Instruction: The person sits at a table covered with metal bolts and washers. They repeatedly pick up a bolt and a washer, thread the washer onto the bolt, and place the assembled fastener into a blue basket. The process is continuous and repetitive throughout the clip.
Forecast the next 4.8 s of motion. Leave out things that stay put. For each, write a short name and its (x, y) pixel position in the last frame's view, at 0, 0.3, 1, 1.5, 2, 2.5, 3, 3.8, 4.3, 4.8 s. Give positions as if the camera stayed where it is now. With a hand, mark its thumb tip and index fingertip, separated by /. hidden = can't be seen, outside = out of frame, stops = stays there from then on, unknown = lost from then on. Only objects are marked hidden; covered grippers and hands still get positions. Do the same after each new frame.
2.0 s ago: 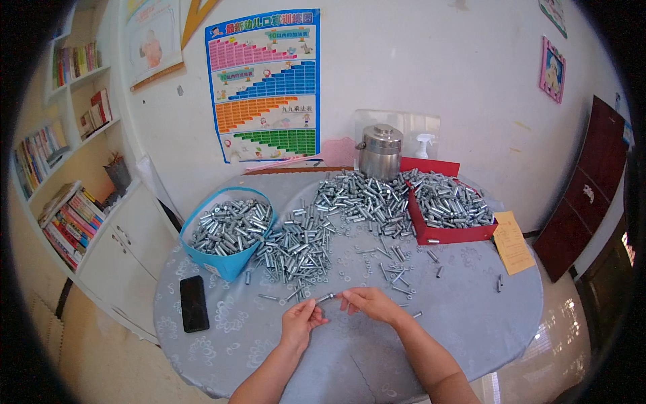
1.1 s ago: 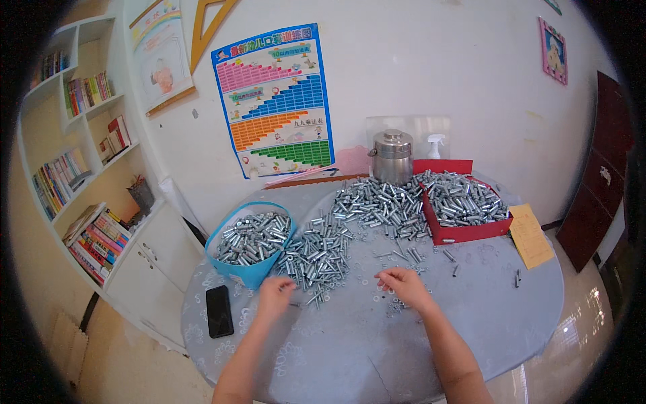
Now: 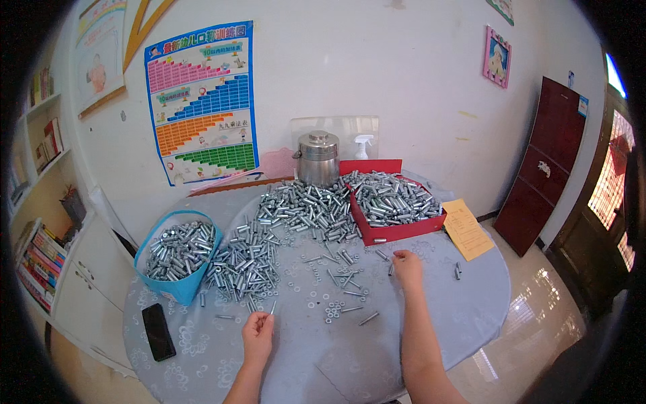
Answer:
silver threaded bolt: (273, 309) (277, 313) (290, 312) stops
silver metal sleeve: (391, 270) (381, 266) (295, 298) (293, 302) (279, 312) stops
flat metal washer: hidden hidden hidden hidden hidden (313, 305) (296, 307) (290, 310) stops
small spring washer: hidden hidden hidden hidden hidden hidden hidden (305, 302) (294, 307) (292, 309)
left hand: (272, 318)/(271, 320) (277, 319)/(276, 320) (282, 320)/(284, 319) (279, 320)/(284, 319) (276, 319)/(280, 311) (275, 318)/(280, 313) (279, 320)/(285, 317) stops
right hand: (395, 258)/(398, 254) (378, 269)/(384, 261) (307, 299)/(302, 284) (304, 303)/(299, 289) (298, 304)/(295, 295) (313, 308)/(317, 301) (298, 306)/(298, 304) (307, 302)/(309, 298) (299, 307)/(298, 305) (334, 323)/(329, 316)

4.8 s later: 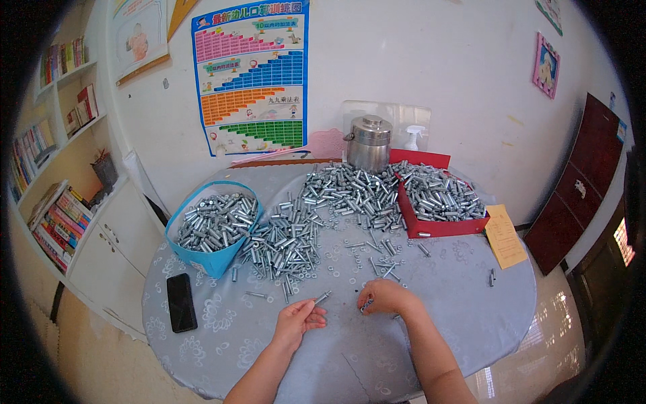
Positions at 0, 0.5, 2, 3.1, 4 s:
silver threaded bolt: (322, 298) (324, 299) (318, 294) (233, 235) hidden
silver metal sleeve: (320, 299) (323, 299) (316, 295) (233, 235) hidden
small hex nut: (361, 308) (340, 292) (326, 289) hidden hidden
left hand: (310, 303)/(317, 302) (311, 304)/(318, 302) (306, 300)/(312, 299) (228, 240)/(229, 235) (264, 294)/(263, 291)
right hand: (367, 313)/(363, 305) (345, 298)/(344, 290) (337, 286)/(330, 293) (342, 279)/(333, 287) (369, 262)/(366, 262)

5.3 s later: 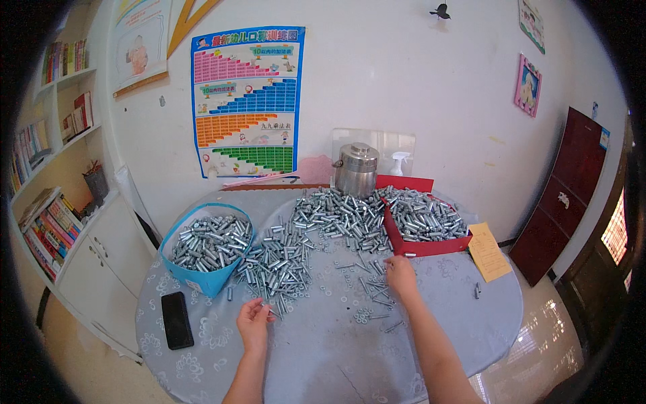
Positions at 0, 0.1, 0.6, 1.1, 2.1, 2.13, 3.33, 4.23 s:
silver threaded bolt: (268, 310) (274, 311) (278, 309) (292, 311) (307, 314) (306, 314) (312, 318) (303, 310)
silver metal sleeve: hidden hidden (384, 252) (331, 292) (309, 314) (305, 314) (312, 319) (304, 310)
flat metal washer: hidden hidden hidden hidden hidden hidden (325, 314) (309, 307)
left hand: (267, 307)/(262, 300) (270, 307)/(266, 300) (279, 309)/(274, 303) (284, 312)/(283, 310) (297, 319)/(300, 319) (296, 319)/(299, 318) (300, 321)/(304, 322) (294, 314)/(298, 315)
right hand: (391, 267)/(388, 261) (391, 256)/(387, 248) (385, 255)/(384, 252) (338, 294)/(337, 284) (323, 312)/(321, 304) (326, 309)/(324, 301) (328, 310)/(327, 308) (324, 293)/(330, 288)

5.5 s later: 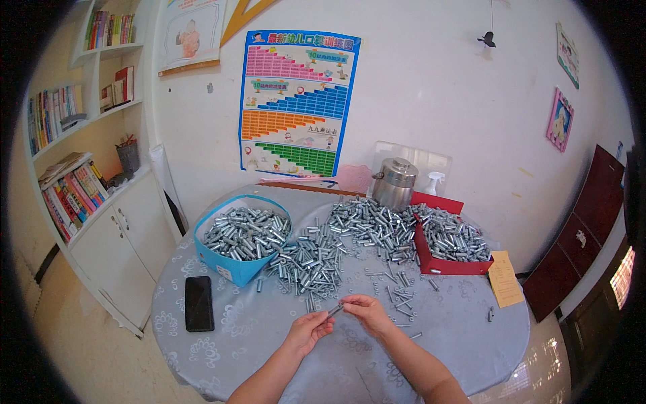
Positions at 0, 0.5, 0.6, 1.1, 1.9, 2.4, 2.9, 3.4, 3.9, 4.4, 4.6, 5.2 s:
silver threaded bolt: (334, 311) (334, 311) (336, 310) (330, 309) (335, 313) (339, 315) (351, 321) (355, 327) (338, 306) (337, 278) (333, 283) (359, 304)
silver metal sleeve: (333, 311) (334, 311) (335, 310) (330, 309) (335, 313) (339, 315) (350, 321) (354, 327) (337, 306) (337, 278) (333, 283) (359, 304)
flat metal washer: (339, 307) (339, 307) (341, 307) (335, 306) (341, 310) (345, 312) (359, 320) (363, 326) (345, 306) hidden hidden hidden
small hex nut: hidden hidden hidden (351, 290) (345, 308) (348, 311) (361, 320) (366, 327) (347, 306) (346, 277) (341, 281) (365, 306)
left hand: (323, 314)/(327, 315) (323, 314)/(328, 316) (323, 314)/(327, 315) (319, 312)/(323, 313) (324, 314)/(327, 316) (327, 317)/(330, 317) (338, 321)/(340, 323) (341, 326)/(342, 327) (324, 304)/(327, 306) (328, 277)/(330, 279) (323, 282)/(325, 284) (350, 299)/(350, 301)
right hand: (348, 306)/(343, 301) (347, 308)/(344, 302) (349, 305)/(345, 299) (351, 294)/(354, 288) (348, 310)/(346, 304) (351, 313)/(349, 310) (366, 315)/(361, 316) (374, 325)/(366, 320) (348, 304)/(345, 304) (350, 275)/(348, 277) (345, 279)/(343, 283) (364, 300)/(358, 308)

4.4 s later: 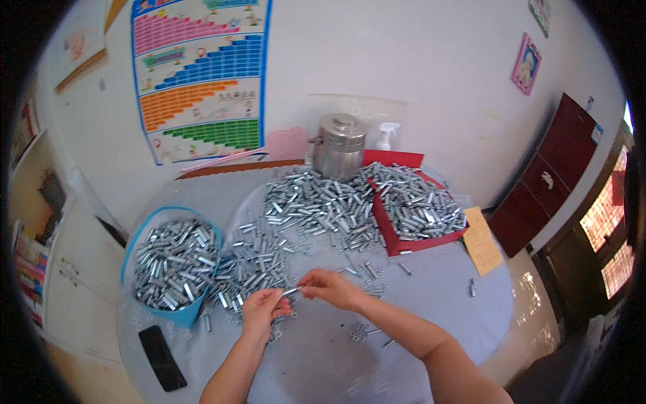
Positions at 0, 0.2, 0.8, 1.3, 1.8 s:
silver threaded bolt: (290, 292) (286, 298) (323, 324) (294, 342) hidden
silver metal sleeve: (290, 292) (286, 298) (323, 324) (294, 342) hidden
small hex nut: (299, 289) (294, 295) (330, 321) hidden hidden
left hand: (278, 292)/(281, 293) (274, 299)/(278, 300) (310, 327)/(312, 326) (303, 344)/(299, 333) (266, 384)/(245, 367)
right hand: (303, 288)/(301, 286) (298, 293)/(297, 295) (327, 318)/(323, 323) (355, 304)/(356, 301) (366, 314)/(366, 304)

